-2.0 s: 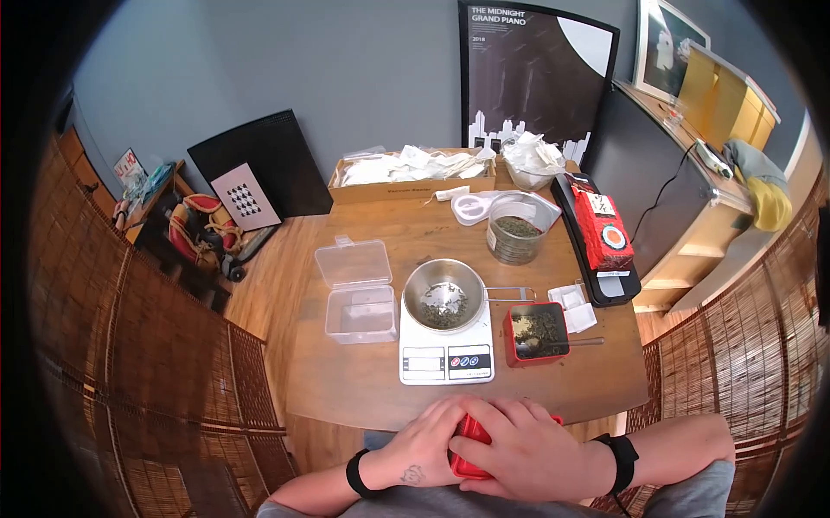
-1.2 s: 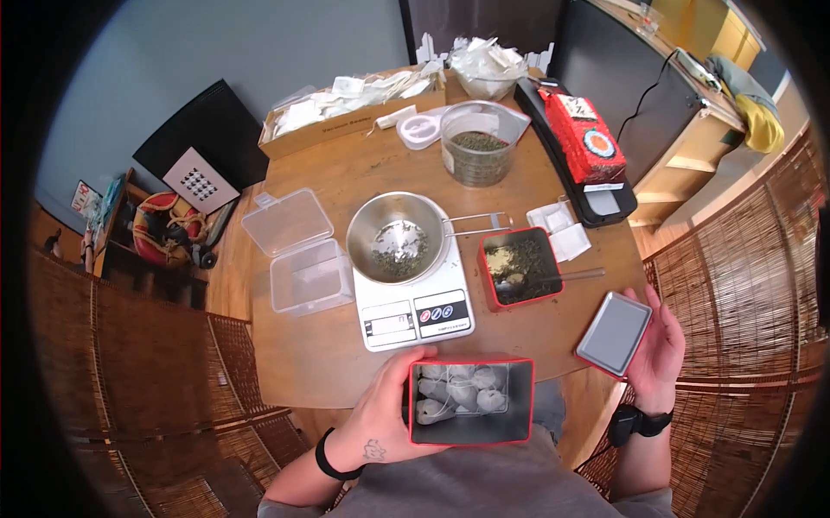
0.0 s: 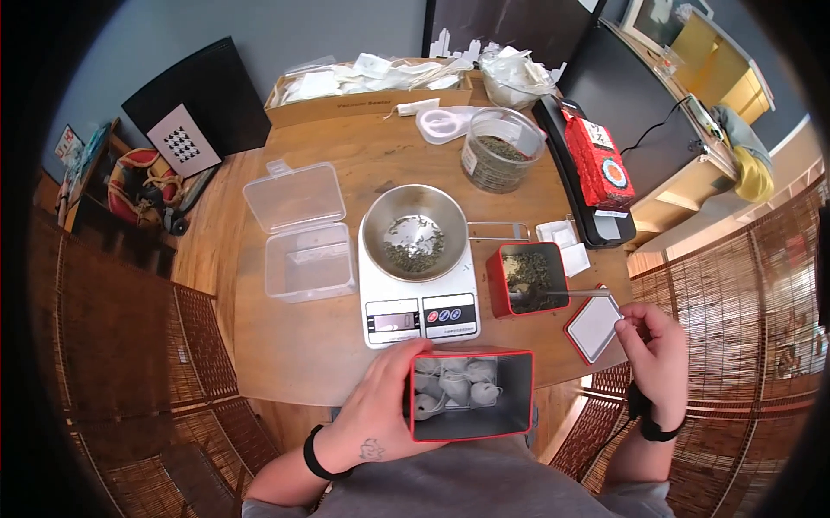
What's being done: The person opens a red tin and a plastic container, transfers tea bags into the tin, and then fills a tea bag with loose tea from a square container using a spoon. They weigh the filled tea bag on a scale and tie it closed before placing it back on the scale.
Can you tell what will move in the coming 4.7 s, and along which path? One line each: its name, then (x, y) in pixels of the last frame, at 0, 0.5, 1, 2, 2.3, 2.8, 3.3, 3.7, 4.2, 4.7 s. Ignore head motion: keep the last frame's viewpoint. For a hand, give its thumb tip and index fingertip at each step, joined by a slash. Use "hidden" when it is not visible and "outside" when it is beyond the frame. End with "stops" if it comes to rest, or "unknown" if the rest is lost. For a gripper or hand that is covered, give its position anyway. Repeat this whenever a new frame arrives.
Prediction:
tall red rectangular tin: (472, 395) (454, 366) (433, 346) (454, 354) stops
red tin lid with silver underside: (594, 325) (596, 322) (613, 304) (625, 309) stops
white drawstring tea bag: hidden hidden hidden hidden (472, 342) (539, 317) (577, 290) (581, 274) stops
left hand: (452, 432)/(426, 342) (447, 415)/(403, 309) (434, 400)/(373, 282) (441, 358)/(438, 354) (436, 351)/(428, 345) (512, 338)/(503, 328) (564, 293)/(567, 278) (568, 276)/(564, 269) (572, 262)/(566, 257) (568, 270)/(560, 266)
right hand: (611, 338)/(616, 321) (574, 354)/(607, 312) (606, 323)/(626, 284) (610, 396)/(619, 377) (582, 404)/(588, 383) (559, 350)/(560, 323) (589, 300)/(593, 291) (591, 282)/(596, 272) (590, 281)/(599, 260) (578, 285)/(586, 270)

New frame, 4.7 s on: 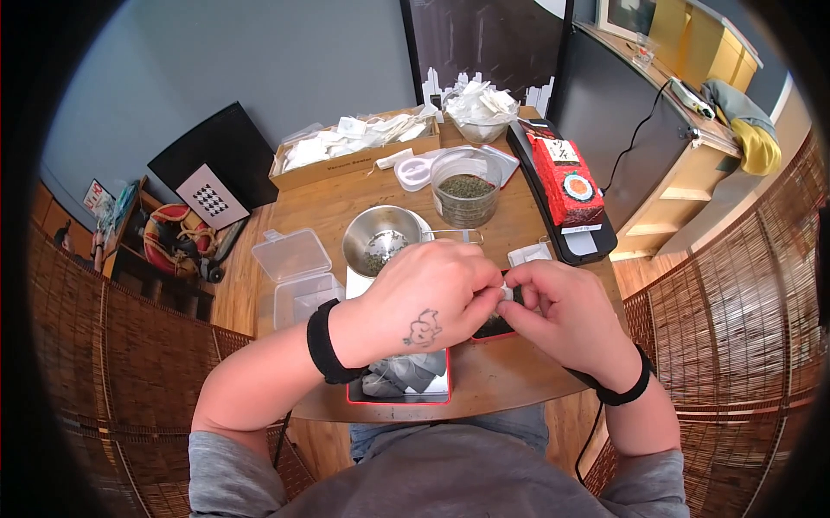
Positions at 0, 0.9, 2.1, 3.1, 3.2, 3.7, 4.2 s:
white drawstring tea bag: (506, 294) (499, 311) (482, 278) (499, 285) (502, 286) stops
left hand: (488, 295)/(483, 292) (491, 298)/(490, 292) (490, 293)/(483, 277) (483, 280)/(481, 265) (486, 278)/(484, 268) (500, 281)/(491, 277) (494, 281)/(487, 277)
right hand: (507, 307)/(516, 292) (507, 315)/(515, 308) (540, 297)/(537, 293) (534, 281)/(532, 282) (533, 284)/(533, 285) (525, 281)/(530, 286) (522, 292)/(529, 293)

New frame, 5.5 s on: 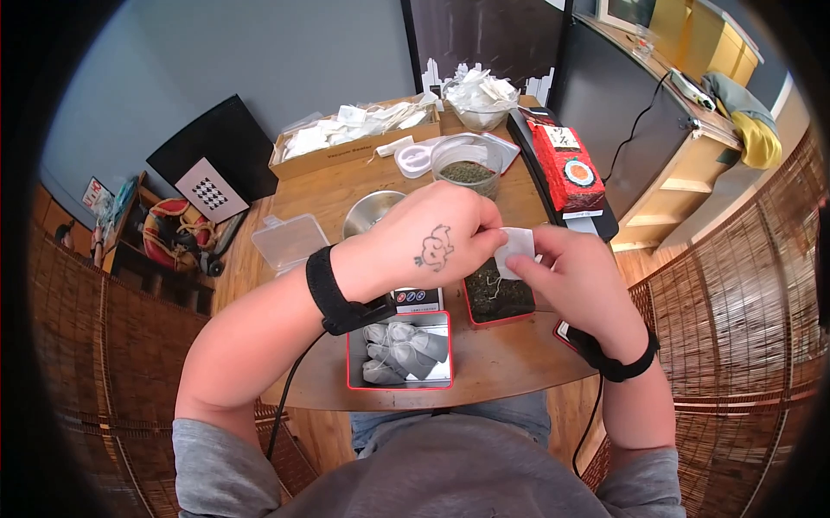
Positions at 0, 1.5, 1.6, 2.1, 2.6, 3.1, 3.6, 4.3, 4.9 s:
white drawstring tea bag: (515, 251) (549, 261) stops
white drawstring tea bag: hidden hidden (408, 342) (453, 313) (497, 280) (493, 291) (512, 263) (515, 289) (511, 291)
left hand: (501, 239)/(484, 242) (383, 359)/(382, 353) (381, 356)/(377, 348) (415, 329)/(421, 319) (479, 275)/(489, 254) (485, 269)/(490, 260) (471, 280)/(488, 268) (476, 296)/(498, 284) (478, 295)/(497, 284)
right hand: (516, 267)/(526, 263) (533, 403)/(529, 386) (518, 393)/(514, 373) (443, 347)/(442, 300) (477, 306)/(500, 270) (511, 278)/(518, 263) (539, 289)/(544, 273) (520, 313)/(522, 294) (515, 314)/(520, 305)

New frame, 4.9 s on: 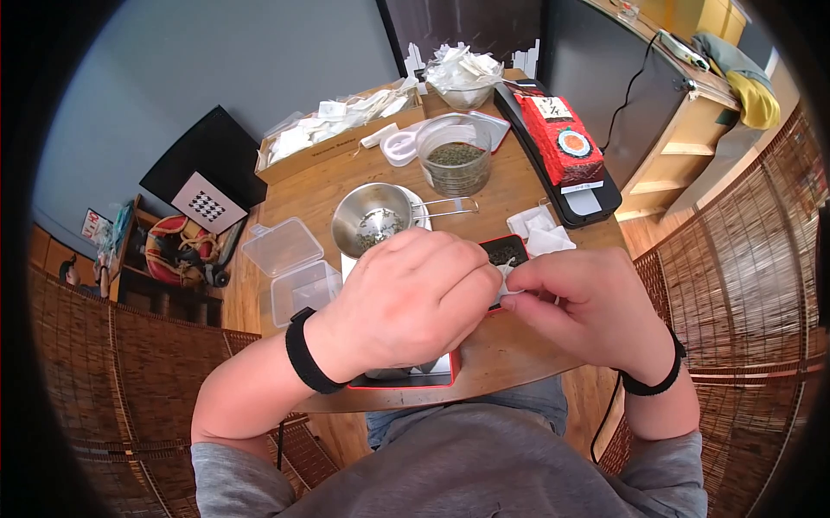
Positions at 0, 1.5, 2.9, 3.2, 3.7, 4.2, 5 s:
white drawstring tea bag: (506, 282) (519, 262) (509, 262) (506, 256) (510, 253) (513, 257) (506, 264)
left hand: (470, 288)/(489, 277) (506, 241)/(500, 238) (485, 253)/(483, 249) (482, 249)/(475, 246) (479, 248)/(473, 243) (492, 251)/(486, 244) (495, 248)/(483, 245)
right hand: (512, 307)/(517, 297) (534, 295)/(538, 262) (519, 265)/(524, 255) (536, 260)/(533, 246) (540, 244)/(540, 244) (534, 244)/(531, 239) (531, 245)/(530, 242)

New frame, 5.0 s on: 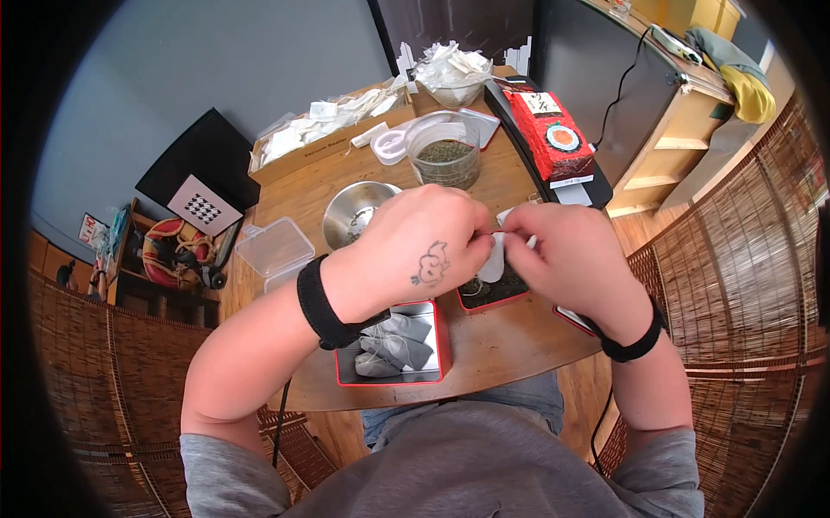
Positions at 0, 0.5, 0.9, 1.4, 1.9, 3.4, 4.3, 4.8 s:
white drawstring tea bag: (493, 259) (500, 247) (499, 246) (492, 249) (484, 244) hidden hidden (540, 233)
white drawstring tea bag: hidden hidden hidden hidden hidden hidden (346, 344) (406, 271)
left hand: (481, 244)/(469, 240) (468, 241)/(463, 236) (472, 242)/(463, 232) (480, 234)/(466, 233) (470, 236)/(455, 237) (325, 349)/(328, 341) (343, 386)/(332, 362) (412, 306)/(428, 258)
right hand: (518, 240)/(517, 237) (520, 238)/(521, 236) (519, 238)/(522, 238) (521, 233)/(514, 205) (525, 270)/(508, 211) (454, 335)/(430, 320) (394, 355)/(376, 346) (490, 314)/(454, 284)

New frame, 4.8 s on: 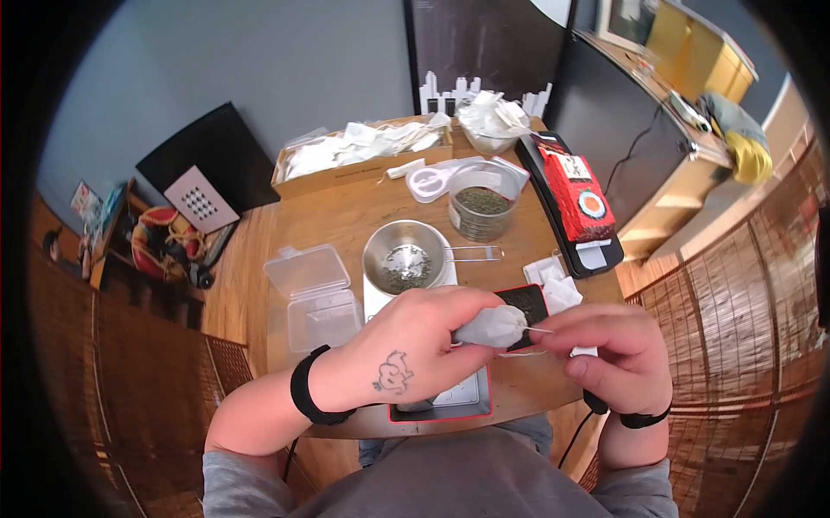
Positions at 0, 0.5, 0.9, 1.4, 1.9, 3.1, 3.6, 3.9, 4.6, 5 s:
white drawstring tea bag: (493, 326) (548, 313) (556, 315) (545, 293) (541, 299) (536, 322) (529, 326) (524, 334) (553, 309) (548, 302)
left hand: (489, 355)/(506, 315) (528, 333)/(551, 298) (539, 328)/(558, 304) (544, 299)/(533, 295) (532, 297)/(528, 293) (517, 324)/(525, 313) (512, 320)/(519, 311) (507, 323)/(515, 311) (550, 285)/(537, 293) (531, 319)/(517, 301)
right hand: (567, 366)/(547, 344) (587, 316)/(581, 302) (581, 324)/(577, 316) (550, 299)/(541, 300) (556, 293)/(552, 296) (550, 308)/(549, 312) (548, 325)/(546, 302) (546, 334)/(546, 324) (552, 330)/(559, 293) (545, 307)/(545, 291)

